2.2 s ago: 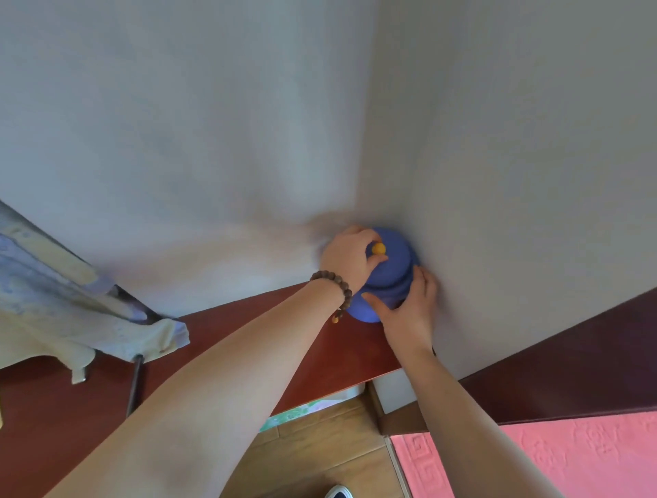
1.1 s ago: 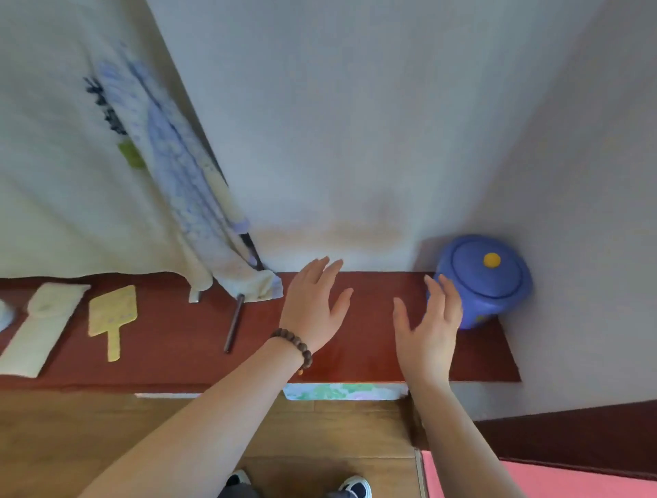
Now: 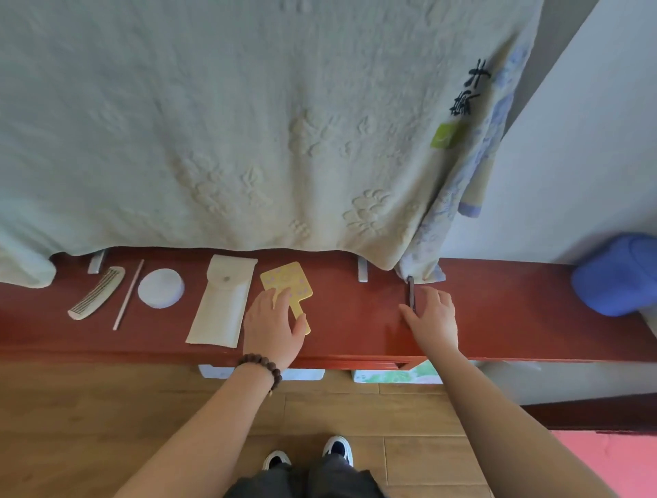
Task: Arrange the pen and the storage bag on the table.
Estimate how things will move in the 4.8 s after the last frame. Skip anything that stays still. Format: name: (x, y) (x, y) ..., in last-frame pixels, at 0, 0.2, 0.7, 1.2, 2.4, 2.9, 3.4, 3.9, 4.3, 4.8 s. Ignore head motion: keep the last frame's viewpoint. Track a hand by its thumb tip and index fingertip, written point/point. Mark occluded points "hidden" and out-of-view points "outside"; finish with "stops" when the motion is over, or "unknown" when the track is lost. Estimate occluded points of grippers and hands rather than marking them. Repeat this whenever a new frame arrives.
dark makeup pen: (412, 296) (410, 299) (397, 293) (376, 289) (337, 283) (336, 287) (337, 283) (285, 288) (225, 293) (225, 293)
short dark pen cap: hidden hidden hidden hidden (361, 285) (347, 295) (348, 294) (335, 295) (324, 296) (324, 296)
left hand: (301, 312)/(288, 290) (308, 310)/(295, 286) (327, 298)/(327, 272) (358, 295)/(361, 286) (338, 306)/(334, 300) (339, 306)/(326, 299) (339, 303)/(321, 289) (245, 304)/(231, 287) (175, 306)/(170, 283) (157, 301)/(154, 277)
right hand: (402, 304)/(420, 291) (397, 304)/(425, 300) (397, 302)/(399, 297) (368, 295)/(370, 284) (356, 299)/(360, 278) (345, 308)/(343, 284) (345, 310)/(344, 274) (296, 299)/(300, 274) (191, 316)/(241, 275) (207, 316)/(238, 287)

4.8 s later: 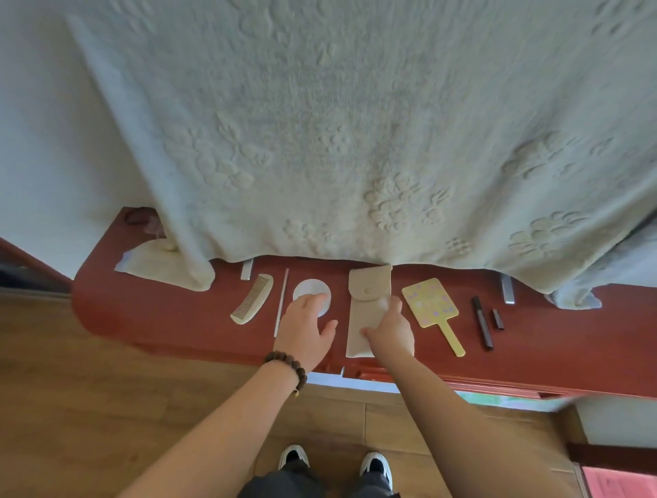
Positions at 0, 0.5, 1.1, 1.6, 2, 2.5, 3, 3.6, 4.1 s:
cream snap-flap storage pouch: (368, 311) (348, 296) (336, 312) (323, 314) (316, 313) (322, 320) (304, 345) (274, 353) (307, 334)
makeup brush in clear sleeve: hidden hidden hidden hidden hidden (358, 242) (377, 247) (335, 312) hidden
left hand: (334, 314)/(325, 289) (359, 288)/(348, 277) (352, 309)/(345, 284) (328, 321)/(321, 291) (325, 311)/(314, 287) (329, 317)/(320, 295) (306, 351)/(299, 335) (281, 355)/(270, 340) (312, 337)/(305, 318)
right hand: (364, 330)/(390, 303) (351, 320)/(370, 279) (372, 262)/(359, 269) (350, 263)/(339, 261) (336, 258)/(348, 249) (365, 196)/(374, 190) (380, 234)/(380, 236) (342, 297)/(345, 300) (320, 283)/(320, 281)

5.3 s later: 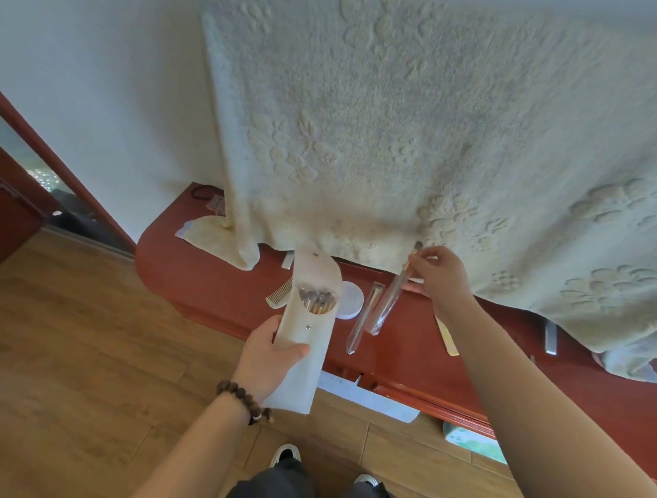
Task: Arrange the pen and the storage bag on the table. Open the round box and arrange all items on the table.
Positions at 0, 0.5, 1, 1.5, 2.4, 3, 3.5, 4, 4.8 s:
cream snap-flap storage pouch: (305, 341) (295, 340) (338, 335) (369, 313) (421, 332) (426, 353) (432, 348) (416, 346) (416, 346)
yellow hand mirror: (448, 338) (448, 338) (448, 338) (448, 338) (465, 334) (470, 333) (479, 341) stops
makeup brush in clear sleeve: (395, 290) (377, 325) stops
round white compact box: (348, 300) (348, 300) (348, 300) (348, 300) (348, 300) (348, 300) (348, 300) (348, 300) (332, 287)
left hand: (309, 346)/(304, 327) (299, 348)/(293, 328) (336, 345)/(334, 323) (377, 299)/(372, 280) (431, 315)/(423, 300) (420, 353)/(425, 345) (427, 351)/(421, 329) (409, 334)/(395, 307) (288, 292)/(287, 265)
right hand: (411, 257)/(415, 259) (381, 297)/(390, 299) (389, 230)/(376, 235) (398, 263)/(396, 246) (449, 315)/(428, 289) (458, 373)/(467, 343) (459, 374)/(469, 350) (431, 354)/(437, 328) (316, 293)/(337, 278)

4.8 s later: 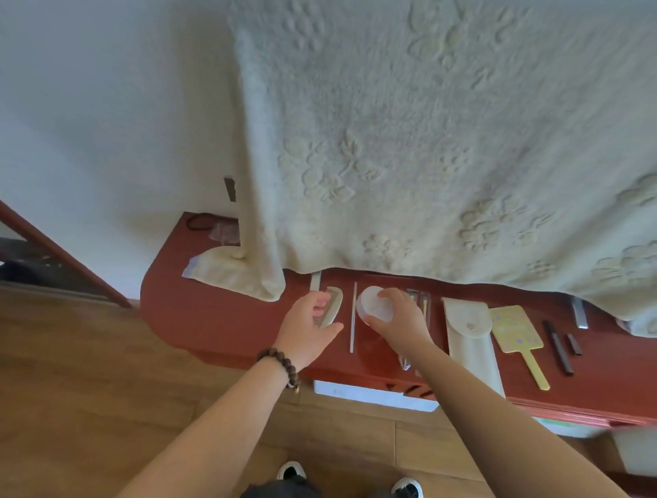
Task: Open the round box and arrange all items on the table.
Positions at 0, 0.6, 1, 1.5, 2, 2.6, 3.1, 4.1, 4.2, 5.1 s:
round white compact box: (375, 305) (392, 302) (394, 315) (389, 323) (386, 322) (389, 318) stops
thin pale pink cosmetic pencil: (353, 317) (353, 317) (353, 317) (353, 317) (353, 317) (356, 300) (342, 299) (337, 335) stops
left hand: (342, 322)/(330, 292) (409, 328)/(388, 286) (394, 336)/(386, 291) (381, 337)/(374, 305) (376, 333)/(369, 301) (313, 326)/(315, 302) (307, 318)/(307, 297) (343, 328)/(342, 328) (343, 329)/(342, 329) (336, 335)/(340, 317)
right hand: (364, 315)/(378, 295) (388, 306)/(393, 292) (399, 279)/(405, 299) (376, 281)/(406, 301) (371, 276)/(405, 299) (342, 321)/(351, 309) (343, 315)/(352, 304) (353, 295)/(345, 286) (353, 297)/(346, 288) (361, 314)/(367, 296)

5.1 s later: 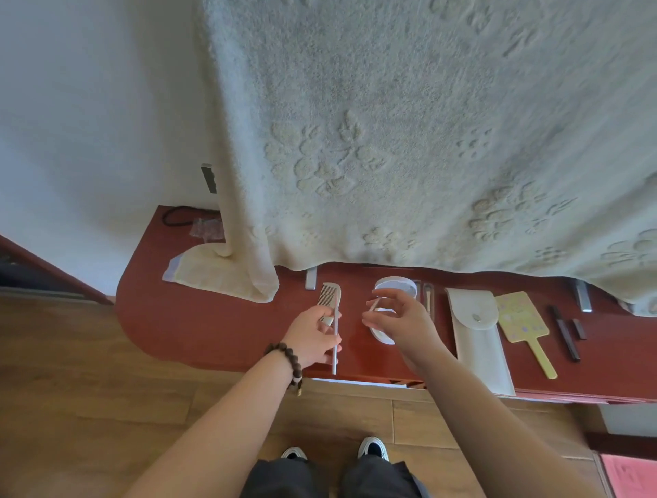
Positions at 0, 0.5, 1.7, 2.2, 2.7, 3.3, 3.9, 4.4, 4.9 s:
makeup brush in clear sleeve: (421, 319) (421, 319) (421, 319) hidden hidden (402, 303) (403, 310) (400, 313) (398, 320)
makeup brush in clear sleeve: (428, 303) (428, 303) (428, 303) (428, 303) (428, 303) (428, 303) (432, 307) (421, 316) (413, 322)
round white compact box: (392, 308) (392, 308) (392, 308) (380, 305) (377, 309) (371, 310) stops
thin pale pink cosmetic pencil: (336, 339) (344, 311) (342, 310) (344, 307) (343, 308) (345, 320) stops
small pale pink pencil cap: (374, 305) (357, 313) (352, 316) stops
cream comb: (328, 299) (328, 299) (324, 309) (326, 310) (326, 309) (329, 315) stops
left hand: (338, 338)/(340, 317) (348, 318)/(338, 316) (352, 357)/(339, 318) (360, 354)/(339, 315) (359, 357)/(335, 315) (366, 354)/(342, 314) (424, 383)/(421, 336) (415, 386)/(410, 340) (450, 387)/(437, 341)
right hand: (364, 316)/(370, 295) (351, 322)/(354, 292) (375, 349)/(407, 310) (373, 333)/(400, 299) (371, 332)/(387, 295) (383, 325)/(400, 291) (418, 344)/(417, 317) (424, 336)/(418, 311) (475, 355)/(478, 323)

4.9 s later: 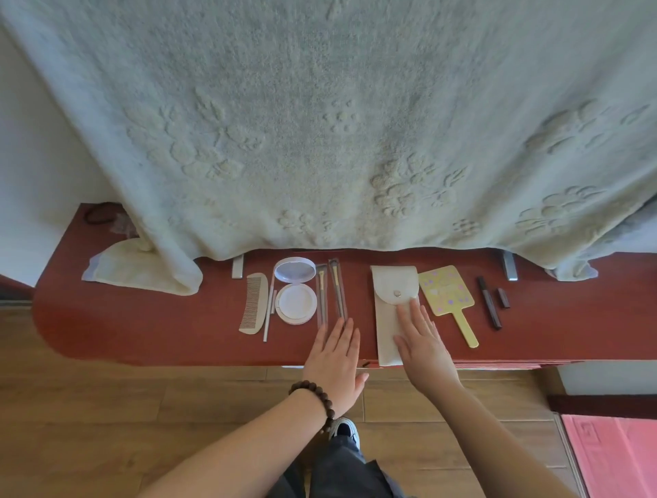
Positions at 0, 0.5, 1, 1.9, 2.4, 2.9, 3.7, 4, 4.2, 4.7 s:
dark makeup pen: (490, 303) (490, 303) (490, 303) (490, 303) (490, 303) (491, 301) (447, 300) (442, 302) (447, 301) (443, 306)
short dark pen cap: (503, 298) (503, 298) (503, 298) (503, 298) (503, 298) (503, 295) (459, 302) (454, 303) (460, 304) (453, 304)
cream snap-flap storage pouch: (395, 314) (374, 310) (363, 308) stops
yellow hand mirror: (447, 293) (447, 293) (447, 293) (428, 299) (418, 298) (424, 297) (414, 298) stops
left hand: (369, 363)/(359, 320) (355, 372)/(342, 325) (351, 365)/(339, 322) (397, 366)/(378, 314) (400, 369)/(377, 313) (459, 353)/(443, 312) (417, 338)/(400, 298) (417, 339)/(404, 299) (426, 343)/(404, 301) (423, 345)/(397, 303)
right hand: (397, 331)/(402, 300) (371, 328)/(379, 296) (357, 325)/(370, 293) (398, 327)/(422, 302) (405, 331)/(417, 300) (488, 322)/(494, 289) (438, 324)/(445, 294) (430, 324)/(438, 294) (435, 324)/(445, 295) (448, 317)/(453, 286)

